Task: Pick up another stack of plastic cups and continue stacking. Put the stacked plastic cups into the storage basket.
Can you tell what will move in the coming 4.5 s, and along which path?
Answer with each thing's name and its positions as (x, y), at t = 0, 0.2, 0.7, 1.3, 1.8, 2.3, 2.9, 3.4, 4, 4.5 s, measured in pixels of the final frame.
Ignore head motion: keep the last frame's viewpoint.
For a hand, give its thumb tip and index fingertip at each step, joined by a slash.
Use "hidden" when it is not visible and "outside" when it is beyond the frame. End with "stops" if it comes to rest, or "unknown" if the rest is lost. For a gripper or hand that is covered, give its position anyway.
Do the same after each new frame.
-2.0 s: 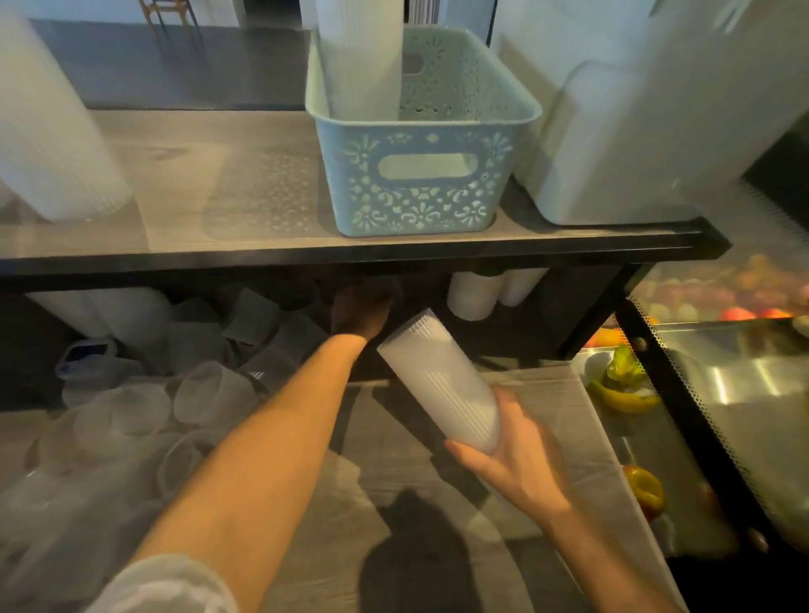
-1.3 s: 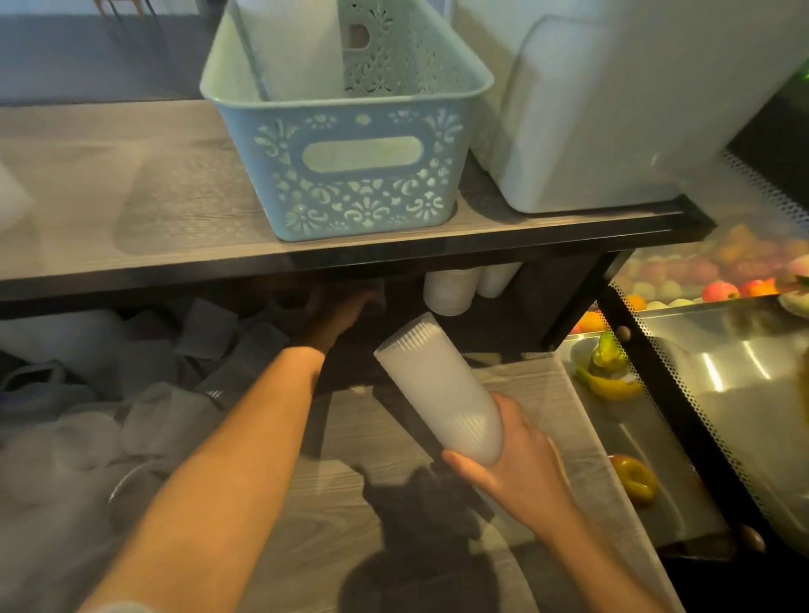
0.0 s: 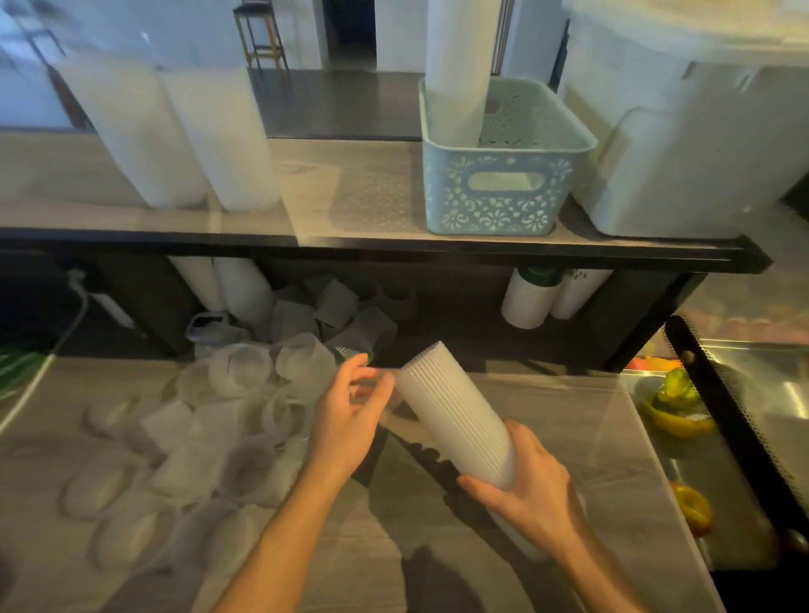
tall stack of ribbed plastic cups: (470, 436) (465, 431) (443, 445) (442, 442) (448, 442) (443, 434) (435, 419) (431, 420) (460, 285) outside
translucent ribbed plastic cup: hidden (311, 399) (299, 412) (325, 345) (376, 362) (387, 365) hidden hidden hidden hidden
left hand: (390, 375)/(373, 354) (341, 394)/(296, 363) (314, 434)/(287, 371) (315, 344)/(304, 320) (370, 356)/(374, 349) (400, 364)/(387, 345) (394, 364)/(372, 346) (386, 395)/(381, 373) (420, 296)/(416, 256) (497, 13)/outside
right hand: (461, 482)/(494, 435) (456, 474)/(492, 424) (435, 489)/(470, 431) (438, 492)/(469, 425) (448, 500)/(476, 426) (439, 491)/(467, 419) (434, 470)/(461, 396) (428, 469)/(458, 401) (433, 348)/(487, 275) outside

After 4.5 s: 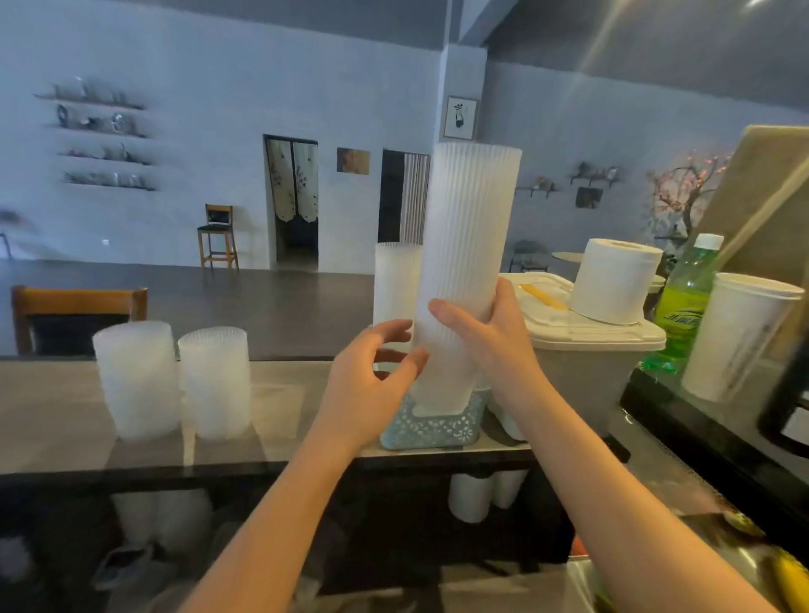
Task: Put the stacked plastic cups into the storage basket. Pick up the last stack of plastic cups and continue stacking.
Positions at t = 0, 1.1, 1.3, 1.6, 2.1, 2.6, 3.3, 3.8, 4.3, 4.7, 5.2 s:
tall stack of ribbed plastic cups: (459, 278) (442, 325) (444, 326) (444, 324) stops
short stack of ribbed plastic cups: (217, 383) (217, 383) (217, 383) (217, 383) (217, 383) (217, 383) (217, 383) (217, 383) (217, 380) (244, 402) (331, 565)
left hand: (423, 346)/(412, 316) (433, 352)/(424, 341) (431, 352)/(420, 337) (434, 362)/(415, 334) (432, 388)/(408, 344) (429, 363)/(405, 341) (349, 342)/(343, 327) (196, 426)/(176, 406) (181, 444)/(166, 427) (183, 456)/(170, 436) (267, 586)/(264, 568)
right hand: (433, 303)/(469, 277) (420, 334)/(452, 327) (421, 337)/(456, 333) (419, 336)/(454, 333) (418, 331)/(452, 320) (422, 332)/(460, 320) (398, 314)/(406, 302) (222, 424)/(254, 377) (185, 411)/(254, 362) (213, 428)/(265, 380) outside/(346, 526)

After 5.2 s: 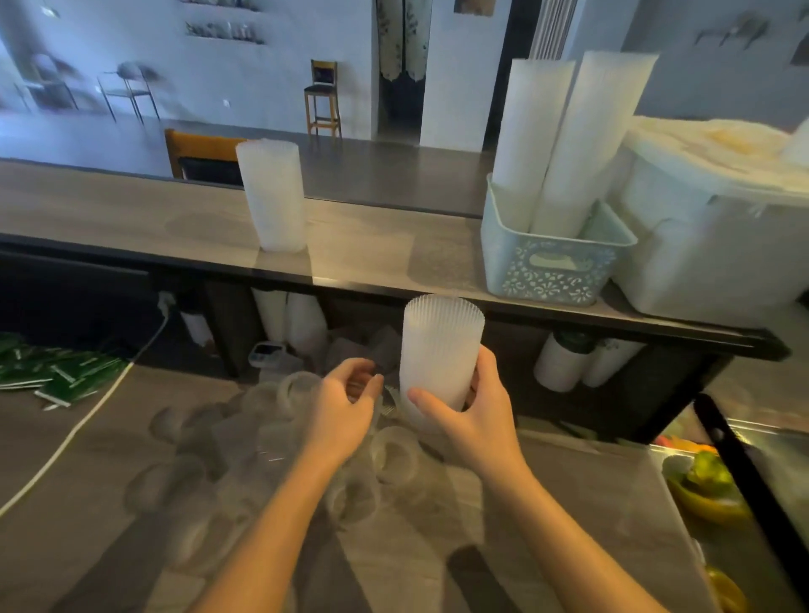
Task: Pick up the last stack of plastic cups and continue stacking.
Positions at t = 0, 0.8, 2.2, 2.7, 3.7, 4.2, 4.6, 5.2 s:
short stack of ribbed plastic cups: (439, 364) (496, 489) (492, 485) (464, 498) (492, 498) (434, 498) (416, 511) (452, 506)
translucent ribbed plastic cup: (353, 497) (353, 497) (353, 497) (365, 489) (466, 457) hidden hidden hidden
translucent ribbed plastic cup: hidden (266, 548) (266, 548) (266, 548) (266, 548) (266, 548) (261, 542) (368, 478)
left hand: (378, 376)/(375, 364) (416, 461)/(379, 439) (424, 499)/(379, 434) (386, 498)/(354, 449) (484, 468)/(458, 432) (380, 509)/(338, 466) (296, 566)/(265, 512) (383, 458)/(354, 433)
right hand: (408, 393)/(454, 338) (471, 513)/(513, 467) (480, 532)/(507, 471) (452, 535)/(478, 476) (471, 539)/(498, 476) (426, 546)/(450, 479) (411, 556)/(433, 489) (445, 553)/(469, 486)

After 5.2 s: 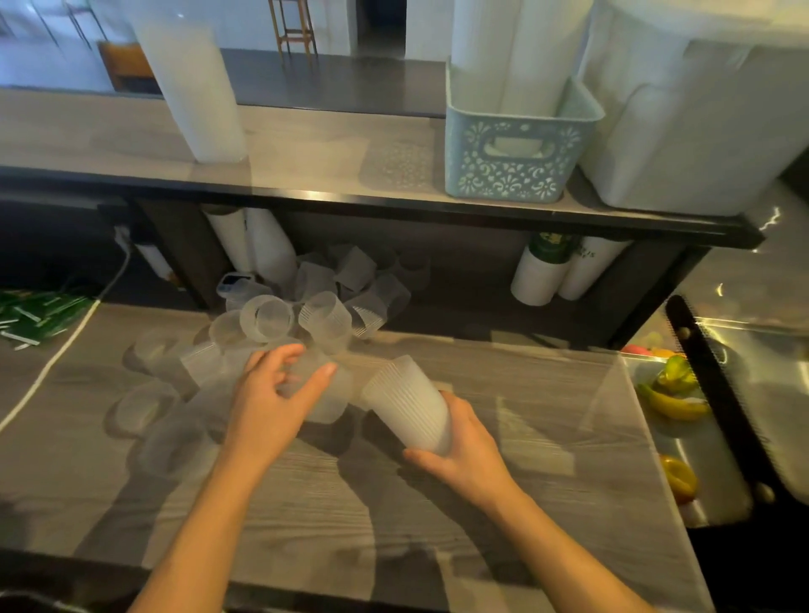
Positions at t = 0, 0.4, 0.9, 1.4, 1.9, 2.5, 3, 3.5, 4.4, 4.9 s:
short stack of ribbed plastic cups: (412, 411) (427, 415) (413, 410) (388, 415) (361, 430) (361, 429) (369, 440) (348, 423) (343, 416) (372, 415)
translucent ribbed plastic cup: (319, 386) (391, 360) (385, 374) hidden hidden hidden hidden hidden hidden hidden
translucent ribbed plastic cup: (180, 449) (180, 449) (180, 449) (180, 449) (182, 443) (265, 382) (318, 397) hidden hidden hidden
translucent ribbed plastic cup: (217, 402) (217, 402) (217, 402) (217, 402) (217, 402) (217, 402) (217, 402) (217, 402) (208, 409) (326, 379)
left hand: (334, 367)/(309, 348) (391, 345)/(380, 328) (406, 368)/(390, 348) (278, 399)/(239, 377) (215, 462)/(160, 430) (292, 372)/(250, 339) (346, 401)/(330, 367) (265, 397)/(254, 381) (220, 413)/(176, 407) (327, 360)/(319, 324)
right hand: (404, 452)/(431, 393) (418, 455)/(443, 389) (401, 452)/(429, 390) (382, 458)/(410, 399) (357, 474)/(383, 408) (359, 477)/(382, 396) (357, 490)/(382, 416) (337, 464)/(370, 410) (331, 456)/(363, 402) (362, 455)/(388, 399)

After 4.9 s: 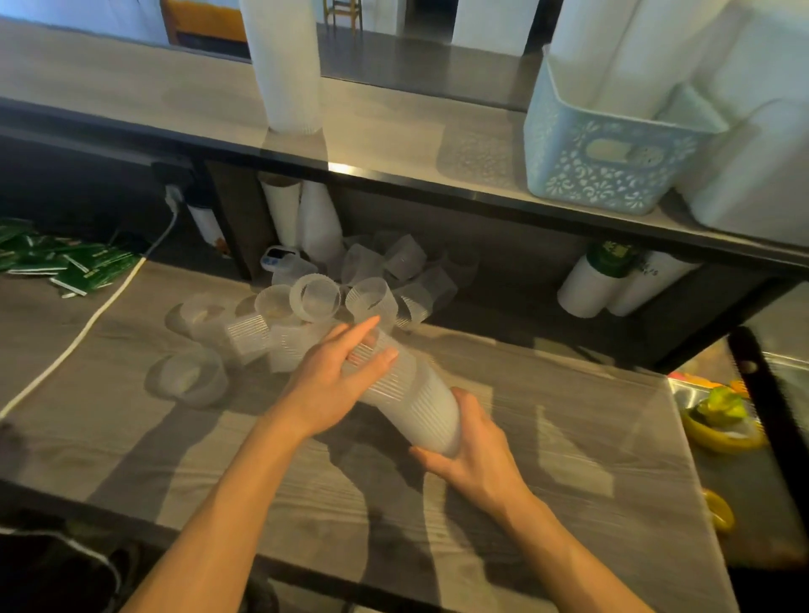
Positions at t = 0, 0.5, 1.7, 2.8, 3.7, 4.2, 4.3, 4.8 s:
short stack of ribbed plastic cups: (423, 411) (423, 414) (402, 412) (422, 412) (391, 385) (390, 379) (389, 383) (389, 395)
translucent ribbed plastic cup: (382, 369) (397, 379) hidden hidden hidden hidden hidden hidden
translucent ribbed plastic cup: (314, 388) (314, 388) (326, 365) (400, 379) hidden hidden hidden hidden
translucent ribbed plastic cup: (288, 348) (288, 348) (288, 348) (288, 348) (288, 348) (286, 356) (280, 367) (336, 337)
left hand: (396, 351)/(381, 311) (408, 373)/(393, 338) (339, 370)/(317, 349) (417, 400)/(395, 358) (291, 329)/(284, 358) (289, 337)/(283, 359) (287, 347)/(278, 369) (349, 347)/(326, 331)
right hand: (411, 450)/(440, 396) (412, 455)/(443, 402) (394, 454)/(425, 397) (412, 460)/(443, 402) (378, 426)/(415, 385) (376, 420)/(413, 374) (378, 423)/(414, 376) (381, 436)/(414, 376)

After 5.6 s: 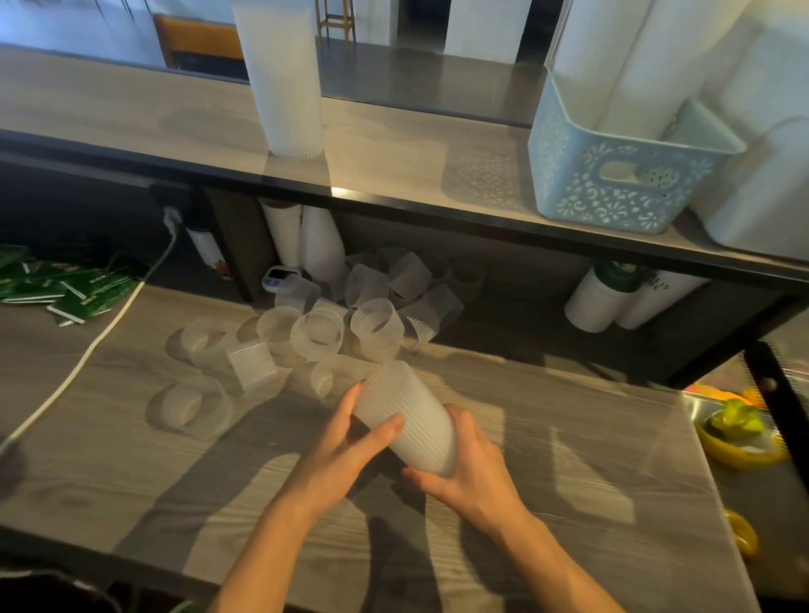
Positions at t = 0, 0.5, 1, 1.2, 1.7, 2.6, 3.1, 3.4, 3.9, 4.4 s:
short stack of ribbed plastic cups: (411, 422) (416, 415) (428, 419) (425, 425) (424, 428) (417, 408) (419, 405) (417, 412) (424, 416) (417, 425)
translucent ribbed plastic cup: (336, 378) (339, 382) (331, 388) (332, 396) (380, 382) hidden hidden hidden hidden hidden
translucent ribbed plastic cup: (317, 335) (317, 335) (317, 335) (317, 335) (317, 335) (317, 335) (323, 341) (313, 342) (352, 343) (376, 354)
left hand: (401, 416)/(379, 376) (367, 407)/(310, 369) (345, 397)/(317, 387) (333, 393)/(327, 392) (392, 395)/(381, 380) (336, 357)/(299, 386) (356, 368)/(307, 370) (347, 374)/(300, 364) (359, 359)/(349, 335) (391, 361)/(359, 325)
right hand: (403, 473)/(435, 411) (408, 462)/(444, 409) (420, 464)/(456, 415) (417, 473)/(451, 420) (418, 475)/(449, 415) (411, 455)/(446, 392) (412, 450)/(446, 391) (412, 456)/(446, 395) (418, 465)/(447, 395) (420, 476)/(447, 404)

